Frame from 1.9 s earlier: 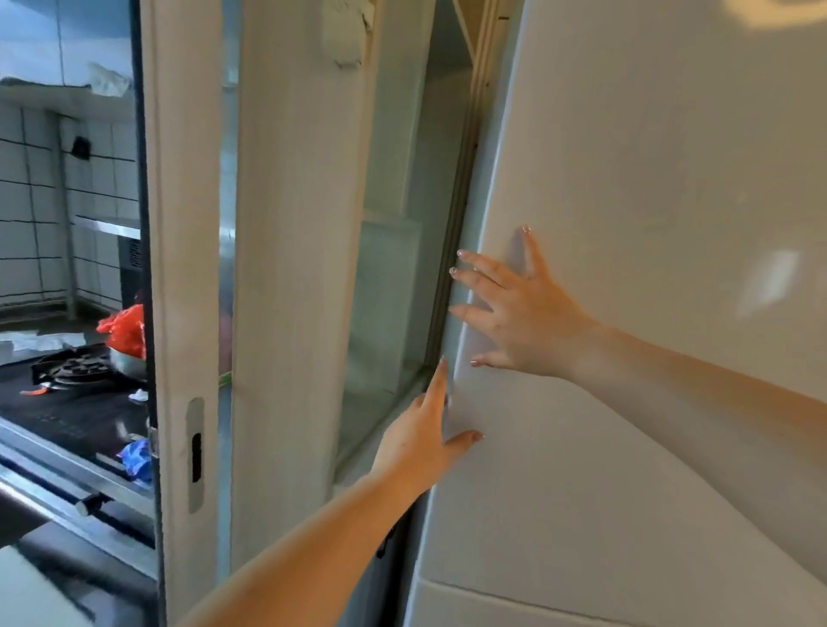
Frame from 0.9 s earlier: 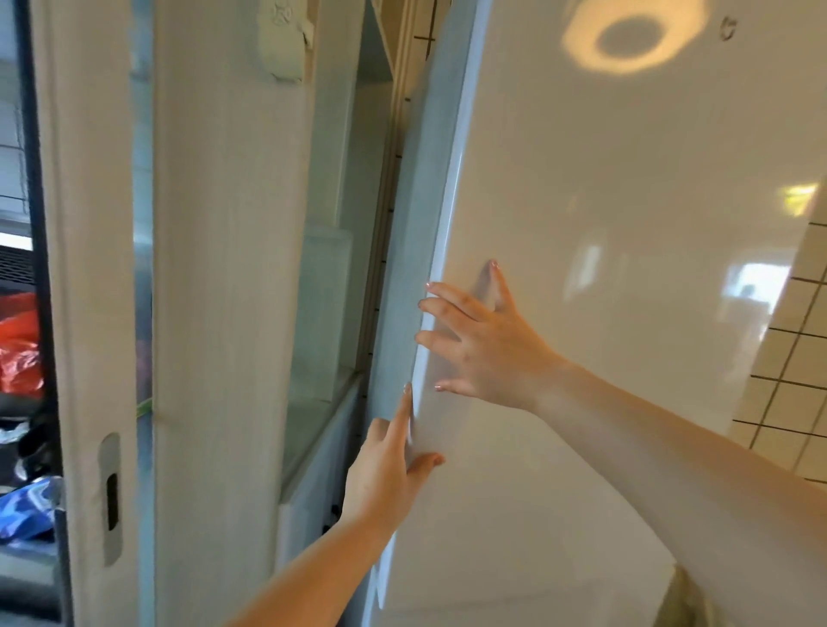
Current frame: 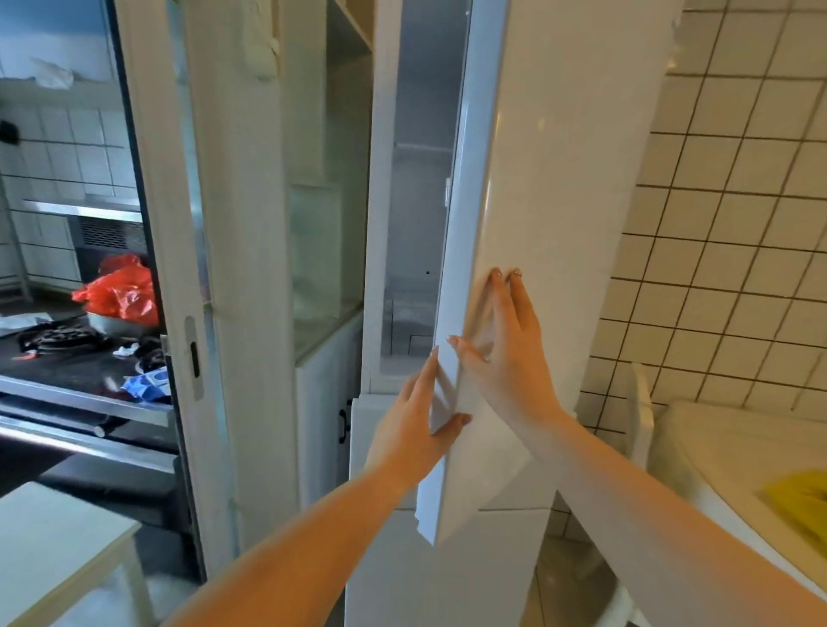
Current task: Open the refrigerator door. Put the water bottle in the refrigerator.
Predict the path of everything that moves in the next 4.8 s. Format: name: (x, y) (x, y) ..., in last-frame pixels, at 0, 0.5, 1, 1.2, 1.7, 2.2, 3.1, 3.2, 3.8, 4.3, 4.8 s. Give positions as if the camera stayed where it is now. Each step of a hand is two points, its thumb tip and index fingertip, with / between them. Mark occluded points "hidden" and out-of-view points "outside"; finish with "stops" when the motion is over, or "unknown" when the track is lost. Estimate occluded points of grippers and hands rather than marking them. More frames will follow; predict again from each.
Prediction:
white refrigerator door: (549, 207) (630, 271) (773, 329) (802, 345) (805, 349) (783, 324) outside stops
yellow plastic bag: (799, 507) (799, 507) (799, 507) (799, 507) (799, 507) (799, 507) (799, 507) (799, 507) (799, 507) (799, 507) outside
left hand: (472, 412)/(437, 344) (592, 534)/(573, 419) (783, 617)/(780, 496) (760, 606)/(772, 511) (724, 566)/(723, 477) (764, 547)/(776, 471) outside outside outside outside outside
right hand: (450, 332)/(499, 265) (580, 388)/(648, 344) (809, 443)/outside outside (766, 569)/(778, 491) (809, 557)/(811, 485) outside outside outside outside outside

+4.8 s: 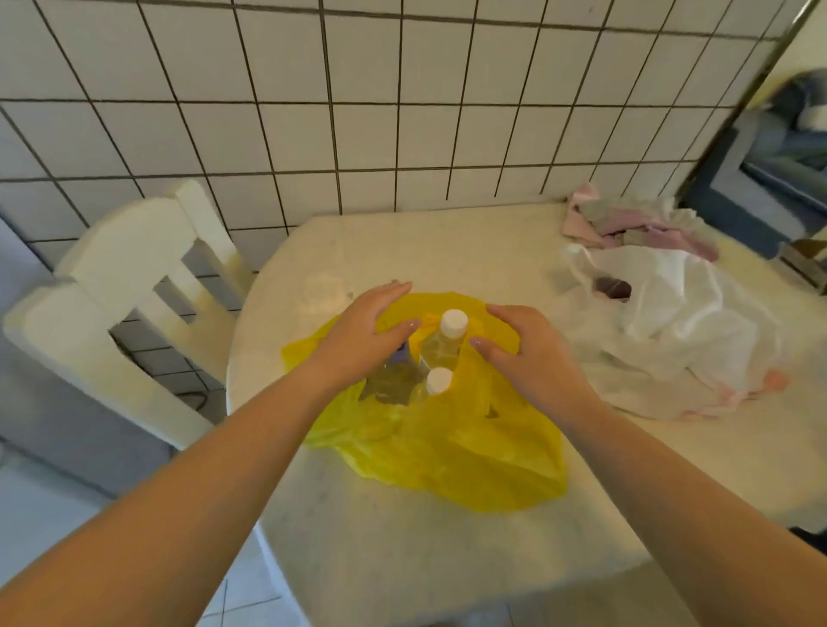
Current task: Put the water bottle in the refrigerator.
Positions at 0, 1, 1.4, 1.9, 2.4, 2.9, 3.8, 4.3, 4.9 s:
yellow plastic bag: (439, 414) (439, 404) (452, 415) (461, 416) (459, 429) stops
purple-capped water bottle: (392, 375) (392, 375) (392, 375) (392, 375) (392, 375) (396, 383) (367, 369) outside hidden
water bottle with white label: (432, 390) (432, 390) (432, 390) (432, 390) (432, 390) (438, 409) (472, 388) outside hidden
left hand: (417, 320)/(412, 280) (418, 298)/(431, 290) (393, 365)/(403, 343) (406, 536)/(409, 520) (402, 421)/(371, 366) (411, 384)/(389, 345) (369, 355)/(330, 316) outside unknown
right hand: (472, 336)/(485, 301) (465, 309)/(473, 301) (447, 366)/(450, 353) (457, 515)/(446, 509) (450, 435)/(457, 374) (425, 430)/(436, 371) (460, 402)/(481, 327) outside unknown

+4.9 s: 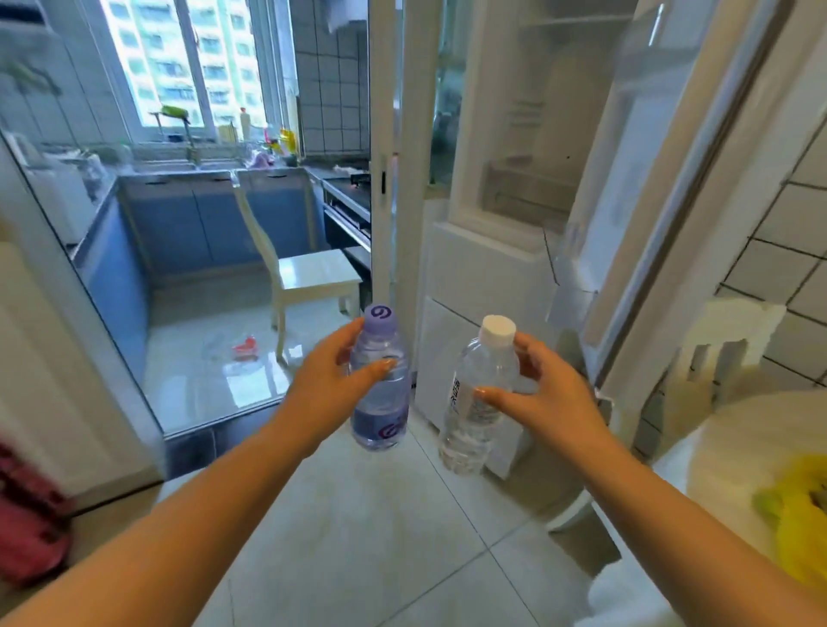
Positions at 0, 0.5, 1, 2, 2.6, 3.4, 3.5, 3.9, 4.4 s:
purple-capped water bottle: (380, 379) (358, 256) (414, 174) (538, 140) (542, 150) (549, 152) (551, 152) stops
water bottle with white label: (478, 396) (433, 242) (460, 158) (553, 118) (558, 133) stops
left hand: (391, 355)/(373, 313) (354, 213)/(351, 193) (417, 133)/(414, 120) (532, 104)/(535, 94) (541, 116)/(541, 108) (539, 154)/(532, 125) (542, 152)/(535, 123) stops
right hand: (471, 391)/(491, 332) (423, 221)/(449, 186) (455, 138)/(474, 119) (554, 94)/(574, 83) (559, 113)/(578, 103) (546, 151)/(568, 134) (546, 150)/(567, 134) (550, 148)/(570, 133) (552, 145)/(570, 132)

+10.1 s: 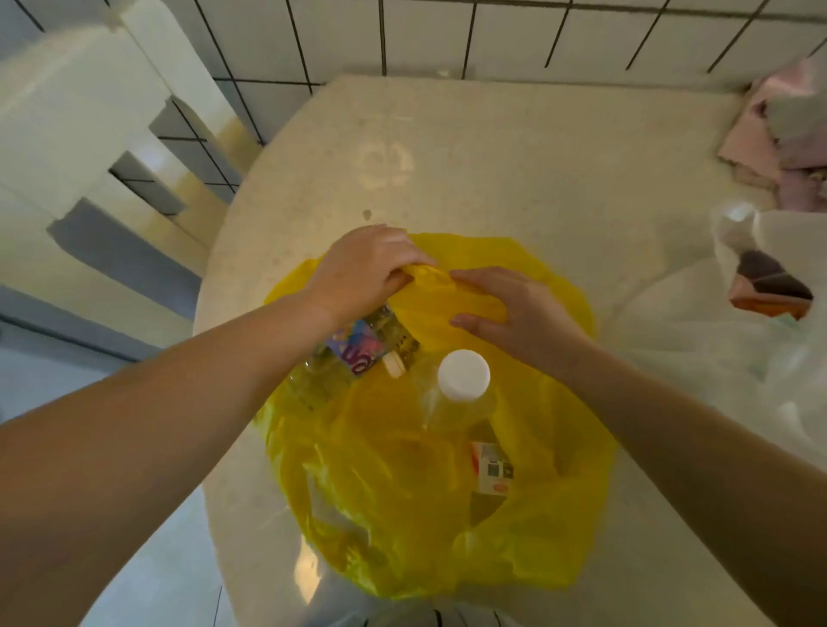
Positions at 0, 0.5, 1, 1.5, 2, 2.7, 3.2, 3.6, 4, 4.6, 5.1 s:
yellow plastic bag: (437, 420) (440, 387) (439, 393) (434, 402) (443, 392) (443, 398) (452, 417) stops
water bottle with red label: (403, 361) (403, 361) (403, 361) (403, 361) (403, 361) (403, 361) (447, 331) (442, 331) (441, 327) (459, 270) (456, 275)
water bottle with multicolored label: (351, 346) (351, 346) (351, 346) (351, 346) (351, 346) (351, 346) (357, 342) (350, 343) (352, 344) (396, 314) (389, 331)
left hand: (414, 274)/(431, 264) (448, 199)/(460, 152) (430, 267)/(445, 237) (437, 302)/(440, 296) (471, 279)/(494, 252) (408, 272)/(410, 214) (344, 391)/(340, 331) (337, 389)/(321, 323) (333, 389)/(320, 317) (388, 320)/(393, 255) (359, 351)/(358, 294)
right hand: (447, 320)/(453, 271) (495, 230)/(506, 205) (468, 267)/(475, 235) (468, 336)/(476, 326) (533, 300)/(524, 277) (492, 285)/(484, 239) (454, 344)/(421, 314) (432, 350)/(411, 319) (445, 339)/(418, 303) (451, 295)/(463, 213) (447, 307)/(458, 227)

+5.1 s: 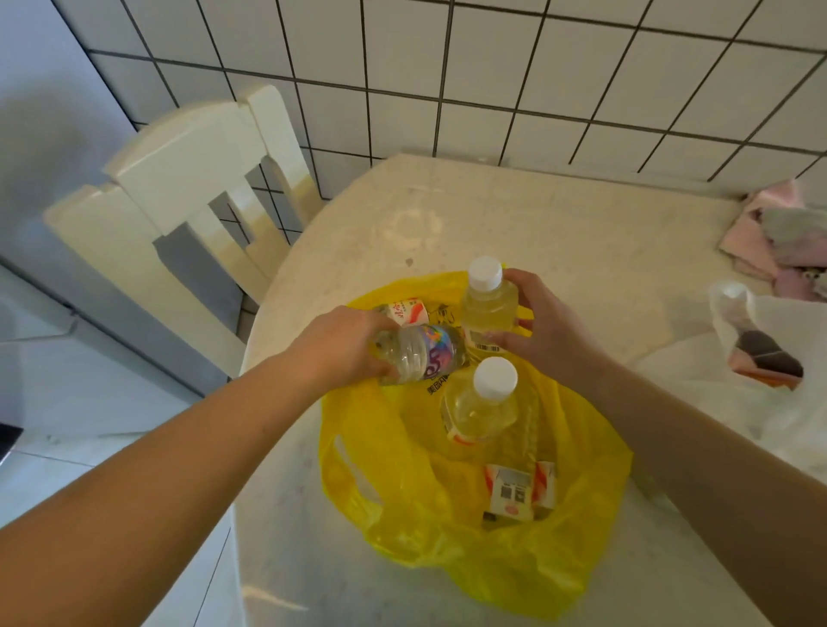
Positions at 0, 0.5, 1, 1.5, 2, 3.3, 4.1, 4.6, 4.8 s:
water bottle with red label: (478, 407) (478, 407) (465, 401) (153, 626) hidden outside outside outside outside
water bottle with red label: (487, 313) (504, 312) (514, 315) (290, 455) hidden outside outside outside outside
water bottle with multicolored label: (426, 352) (425, 380) (432, 423) (449, 519) hidden hidden hidden hidden hidden
left hand: (399, 365)/(403, 319) (429, 425)/(436, 338) (477, 421)/(455, 347) outside/(67, 569) unknown
right hand: (479, 335)/(495, 271) (496, 336)/(517, 276) (510, 327)/(528, 265) (301, 470)/(232, 353) unknown

